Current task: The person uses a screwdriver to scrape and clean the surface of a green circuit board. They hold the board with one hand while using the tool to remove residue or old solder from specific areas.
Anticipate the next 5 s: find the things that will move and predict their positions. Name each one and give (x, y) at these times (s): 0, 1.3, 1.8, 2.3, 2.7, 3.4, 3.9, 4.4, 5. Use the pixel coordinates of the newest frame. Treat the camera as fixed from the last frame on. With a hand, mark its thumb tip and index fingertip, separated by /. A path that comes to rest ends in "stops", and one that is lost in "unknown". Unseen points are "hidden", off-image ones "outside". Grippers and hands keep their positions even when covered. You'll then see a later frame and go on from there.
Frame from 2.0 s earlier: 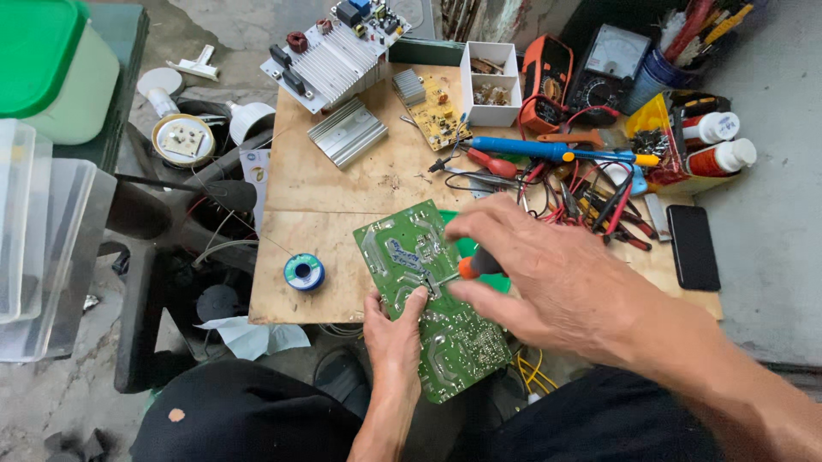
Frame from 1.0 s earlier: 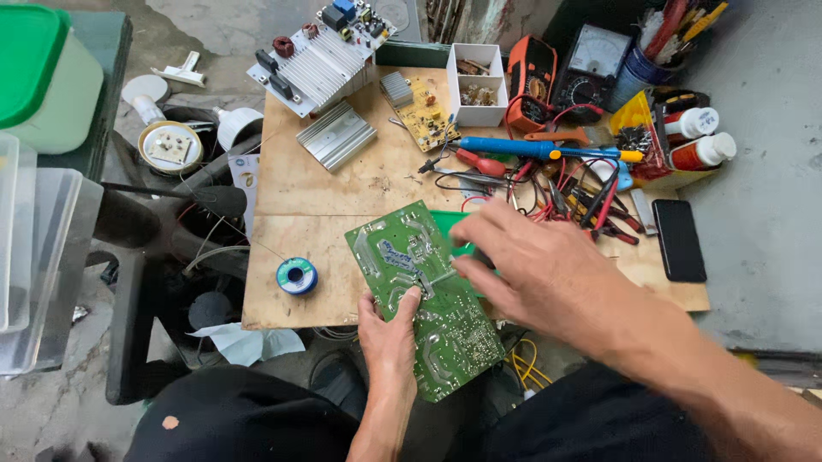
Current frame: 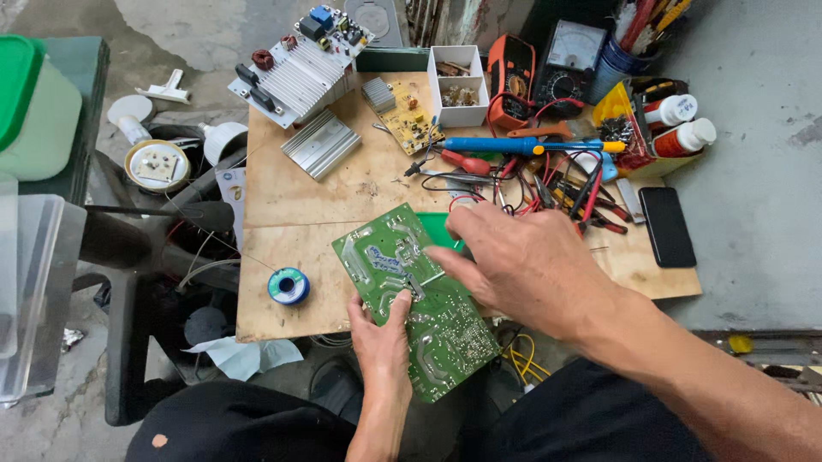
orange and dark blue screwdriver: (459, 261) (451, 266) (450, 265) (449, 263) (456, 259) (446, 271) (458, 267) (442, 271) (447, 269)
right hand: (429, 253)/(471, 242) (430, 284)/(439, 237) (417, 263)/(452, 241) (435, 270)/(430, 249) (426, 255)/(455, 228) (430, 295)/(420, 247) (431, 259)/(454, 241) (447, 283)/(423, 246) (433, 294)/(425, 243)

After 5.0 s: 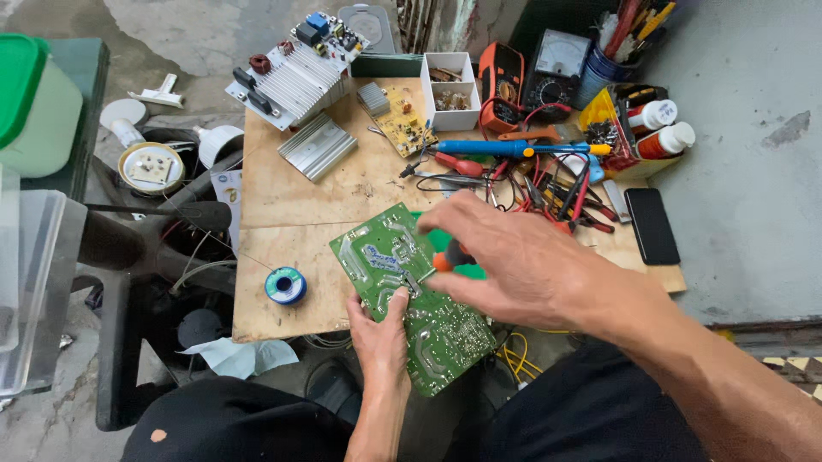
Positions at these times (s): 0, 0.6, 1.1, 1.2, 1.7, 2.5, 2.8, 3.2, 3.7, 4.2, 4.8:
right hand: (431, 285)/(423, 236) (425, 264)/(434, 218) (437, 261)/(441, 243) (422, 253)/(453, 232) (440, 274)/(429, 239) (431, 264)/(443, 244) (434, 272)/(426, 245) (434, 268)/(432, 249) (428, 273)/(442, 232) (442, 278)/(428, 249) (427, 286)/(430, 235)

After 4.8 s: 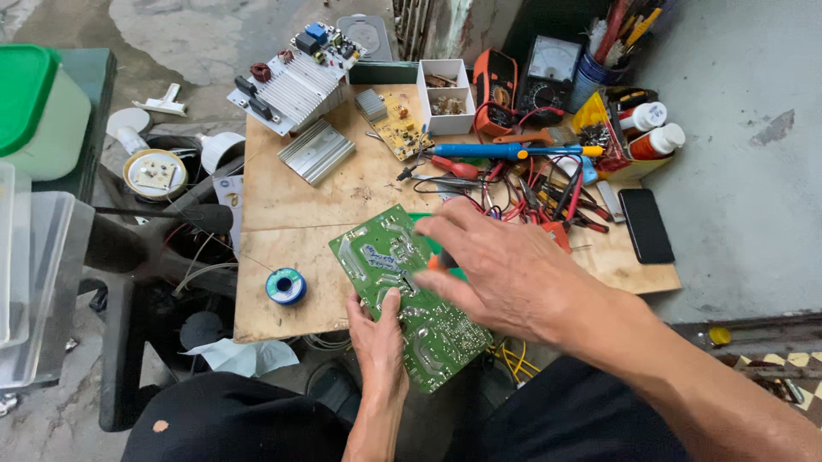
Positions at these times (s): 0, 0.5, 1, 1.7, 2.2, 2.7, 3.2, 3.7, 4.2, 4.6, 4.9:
orange and dark blue screwdriver: (437, 263) (434, 261) (441, 259) (442, 263) (441, 261) (457, 242) (615, 187) (533, 223) (529, 219) (529, 221) (577, 254)
left hand: (392, 292)/(370, 280) (390, 292)/(373, 281) (391, 291)/(368, 277) (391, 294)/(369, 281) (393, 293)/(370, 279) (392, 290)/(369, 278) (395, 286)/(375, 277) (452, 247)/(439, 226) (453, 242)/(445, 250) (459, 210)/(457, 204) (404, 298)/(391, 287)
right hand: (420, 282)/(422, 233) (429, 268)/(429, 251) (414, 269)/(425, 222) (420, 282)/(418, 234) (416, 266)/(430, 244) (442, 248)/(442, 226) (635, 185)/(657, 168) (537, 217)/(541, 196) (520, 221)/(527, 193) (510, 224)/(530, 184) (599, 234)/(619, 226)

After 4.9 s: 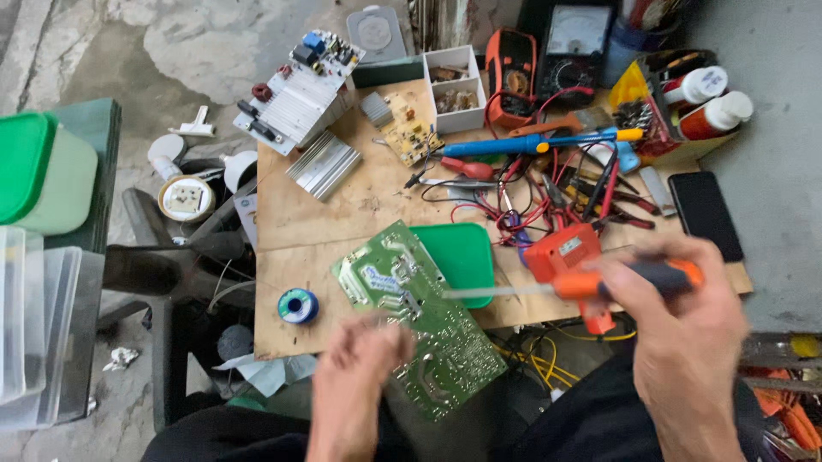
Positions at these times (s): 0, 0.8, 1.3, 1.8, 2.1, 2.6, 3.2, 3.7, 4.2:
orange and dark blue screwdriver: (584, 286) (549, 381) (547, 386) (548, 385) (546, 387) (554, 386) (614, 359) (523, 282) (484, 291)
small metal screw: hidden (402, 385) (405, 386) (406, 381) (407, 384) (431, 378) hidden hidden hidden
left hand: (394, 333)/(387, 316) (391, 385)/(406, 387) (390, 379)/(403, 380) (392, 377)/(406, 374) (395, 374)/(403, 385) (424, 366)/(437, 385) (452, 353)/(484, 360) (371, 342)/(345, 331) (403, 330)/(396, 319)
right hand: (610, 264)/(637, 252) (577, 372)/(594, 353) (575, 380)/(595, 363) (578, 381)/(599, 364) (573, 382)/(597, 365) (531, 392)/(527, 369) (475, 369)/(468, 362) (440, 306)/(443, 317) (432, 314)/(433, 314)

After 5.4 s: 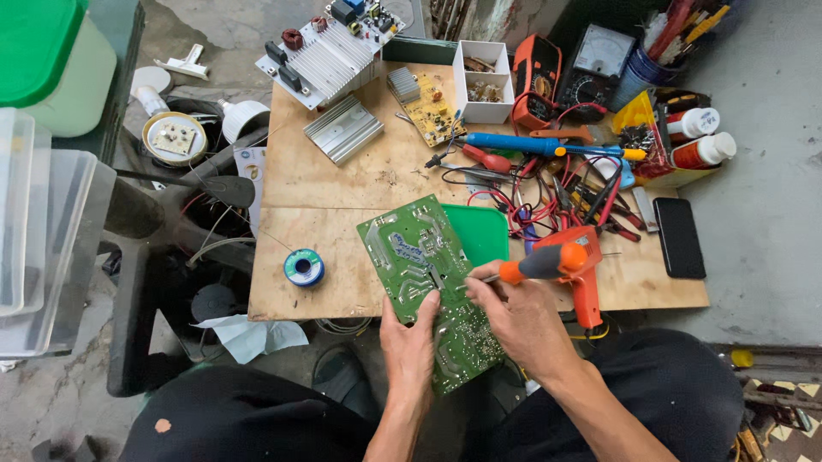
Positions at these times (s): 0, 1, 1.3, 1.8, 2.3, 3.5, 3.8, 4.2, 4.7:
green circuit board: (433, 294) (432, 295) (433, 295) (433, 295) (432, 296) (427, 285) (419, 290) (415, 295) (426, 282)
orange and dark blue screwdriver: (514, 271) (511, 275) (517, 269) (516, 278) (522, 290) hidden hidden hidden hidden
left hand: (434, 294)/(417, 281) (432, 297)/(420, 289) (432, 297)/(420, 287) (431, 297)/(419, 292) (434, 297)/(416, 290) (433, 209)/(432, 206) (422, 215)/(418, 217) (404, 218)/(404, 227) (411, 204)/(414, 222)
right hand: (470, 286)/(471, 289) (461, 288)/(473, 294) (477, 287)/(469, 282) (461, 288)/(474, 295) (468, 295)/(468, 294) (460, 322)/(449, 301) (461, 323)/(445, 305) (474, 325)/(449, 298) (471, 317)/(451, 305)

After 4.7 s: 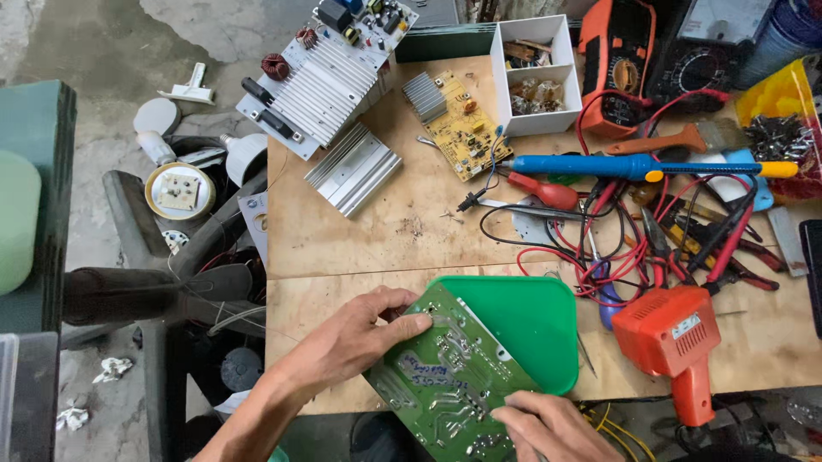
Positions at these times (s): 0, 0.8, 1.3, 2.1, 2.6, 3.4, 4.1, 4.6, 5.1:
orange and dark blue screwdriver: hidden (687, 429) (613, 360) (612, 347) (607, 341) (598, 407) (534, 373) (466, 393) (483, 344)
left hand: (429, 316)/(438, 330) (430, 321)/(432, 324) (426, 326)/(428, 331) (390, 319)/(403, 299) (398, 365)/(398, 342) (401, 354)/(411, 343) stops
right hand: (522, 426)/(496, 409) (532, 341)/(509, 334) (488, 303)/(473, 296) (488, 299)/(474, 294) (485, 298)/(474, 292) (455, 338)/(441, 326) (425, 350)/(419, 345) (409, 356)/(403, 345) (437, 347)/(403, 341)

